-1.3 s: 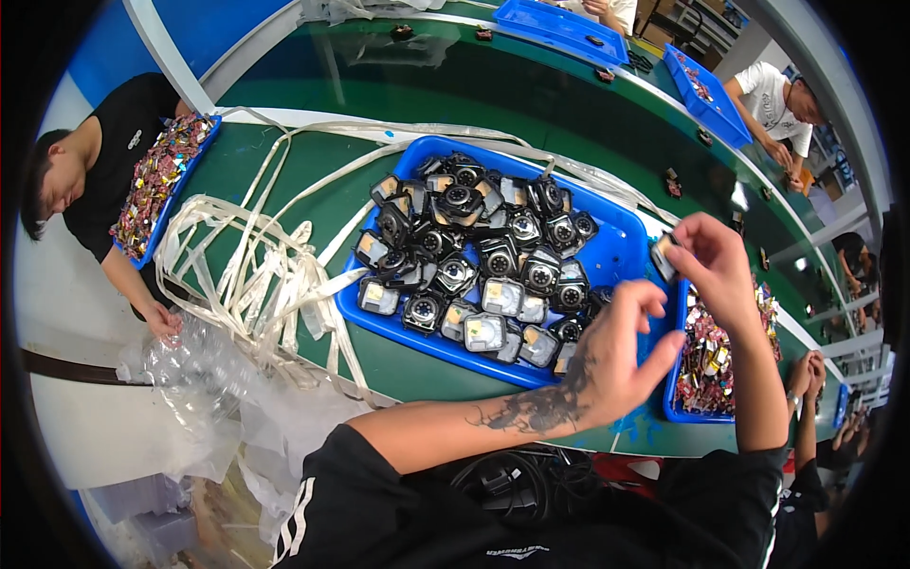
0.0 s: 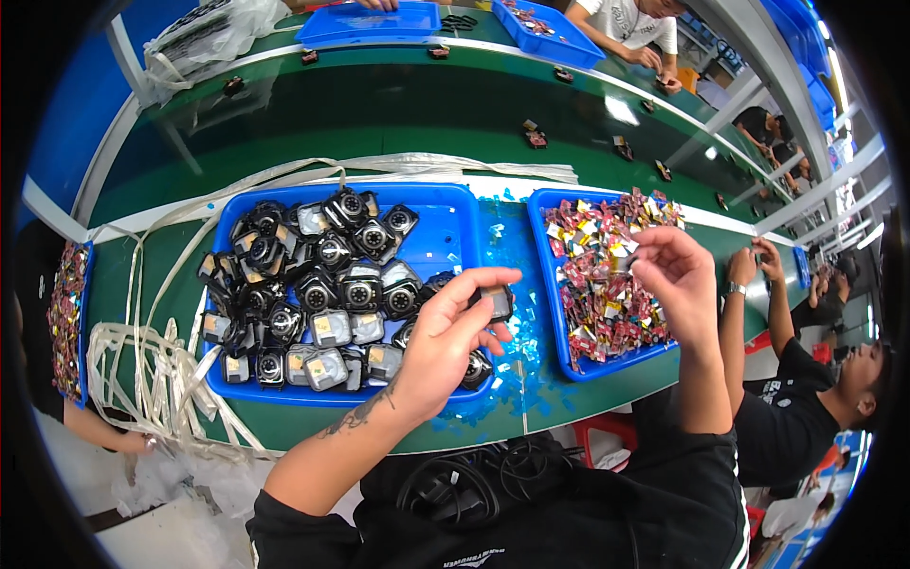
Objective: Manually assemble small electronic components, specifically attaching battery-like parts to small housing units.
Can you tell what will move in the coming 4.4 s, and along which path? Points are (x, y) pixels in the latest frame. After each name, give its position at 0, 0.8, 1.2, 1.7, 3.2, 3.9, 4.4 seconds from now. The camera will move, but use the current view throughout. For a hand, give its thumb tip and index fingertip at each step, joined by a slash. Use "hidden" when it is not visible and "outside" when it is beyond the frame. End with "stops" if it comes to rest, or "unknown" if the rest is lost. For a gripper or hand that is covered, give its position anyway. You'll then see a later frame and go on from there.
black smartwatch housing: (493, 303) (506, 318) (455, 284) (461, 285) (481, 298) (515, 286) (516, 289)
small red circuit board with wired parts: (620, 260) (538, 359) (499, 319) (502, 318) (515, 334) hidden hidden
small red circuit board with battery: hidden hidden (532, 332) (527, 315) hidden hidden hidden
left hand: (496, 304)/(514, 281) (530, 355)/(529, 343) (490, 293)/(490, 289) (493, 300)/(494, 293) (506, 315)/(509, 310) (503, 320)/(508, 258) (507, 322)/(510, 261)
right hand: (634, 267)/(634, 248) (559, 331)/(555, 341) (531, 283)/(525, 266) (544, 333)/(539, 317) (527, 313)/(526, 289) (532, 311)/(537, 301) (529, 308)/(534, 298)

